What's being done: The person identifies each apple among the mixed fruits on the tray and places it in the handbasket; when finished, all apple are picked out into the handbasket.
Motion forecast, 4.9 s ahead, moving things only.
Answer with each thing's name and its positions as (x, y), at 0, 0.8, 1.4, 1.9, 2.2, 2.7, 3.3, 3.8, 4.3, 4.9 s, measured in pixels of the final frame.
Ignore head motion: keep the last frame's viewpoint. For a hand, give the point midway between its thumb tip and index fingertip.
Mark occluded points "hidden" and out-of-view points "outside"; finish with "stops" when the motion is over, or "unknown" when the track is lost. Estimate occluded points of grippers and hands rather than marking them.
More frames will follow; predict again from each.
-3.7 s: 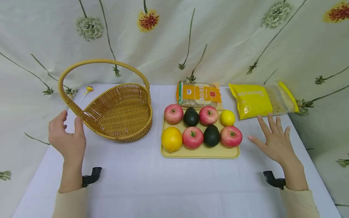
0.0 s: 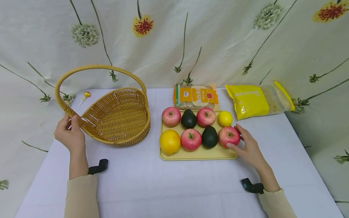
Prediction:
red apple: (229, 137) (229, 137) (228, 127) (167, 115) (131, 111) (117, 109) (116, 110) (116, 110) (116, 110) (119, 112)
right hand: (225, 135) (223, 136) (221, 127) (160, 114) (124, 110) (111, 108) (112, 109) (111, 109) (108, 108) (112, 118)

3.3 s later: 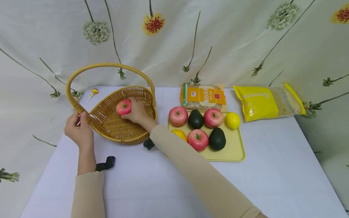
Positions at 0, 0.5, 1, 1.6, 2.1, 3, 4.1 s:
right hand: (119, 107) (119, 106) (116, 106) (120, 116) (143, 130) (197, 133) (196, 135)

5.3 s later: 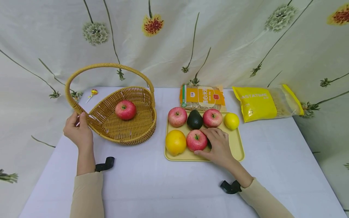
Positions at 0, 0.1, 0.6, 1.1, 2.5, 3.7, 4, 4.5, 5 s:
red apple: (197, 140) (197, 140) (197, 140) (197, 139) (132, 117) (125, 117) (121, 120) (116, 122) (116, 122)
right hand: (190, 141) (190, 141) (189, 141) (191, 140) (127, 116) (120, 117) (116, 120) (110, 121) (110, 120)

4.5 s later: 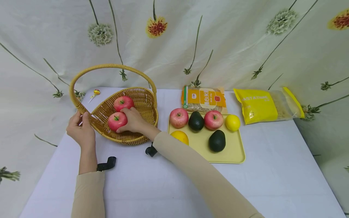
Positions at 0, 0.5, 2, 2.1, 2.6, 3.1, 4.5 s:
right hand: (112, 121) (112, 120) (167, 111) (173, 108) (181, 105) (178, 107) (173, 115)

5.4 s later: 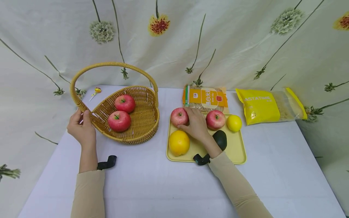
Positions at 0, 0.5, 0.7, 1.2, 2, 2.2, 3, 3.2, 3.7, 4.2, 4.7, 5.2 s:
pinkish-red apple: (179, 117) (179, 118) (179, 118) (180, 114) (168, 120) (153, 123) (132, 100) (133, 101) (136, 102) (137, 102) (137, 103) (137, 104)
right hand: (174, 116) (174, 116) (174, 116) (174, 114) (163, 120) (148, 123) (127, 100) (128, 100) (132, 101) stops

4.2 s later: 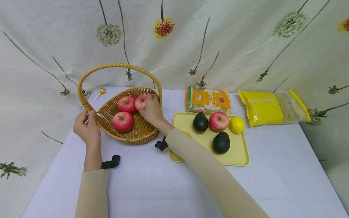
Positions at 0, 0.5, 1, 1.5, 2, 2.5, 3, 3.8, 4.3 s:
right hand: (138, 102) (137, 102) (137, 104) (138, 103) (131, 105) (124, 121) (152, 135) (221, 109) (232, 106)

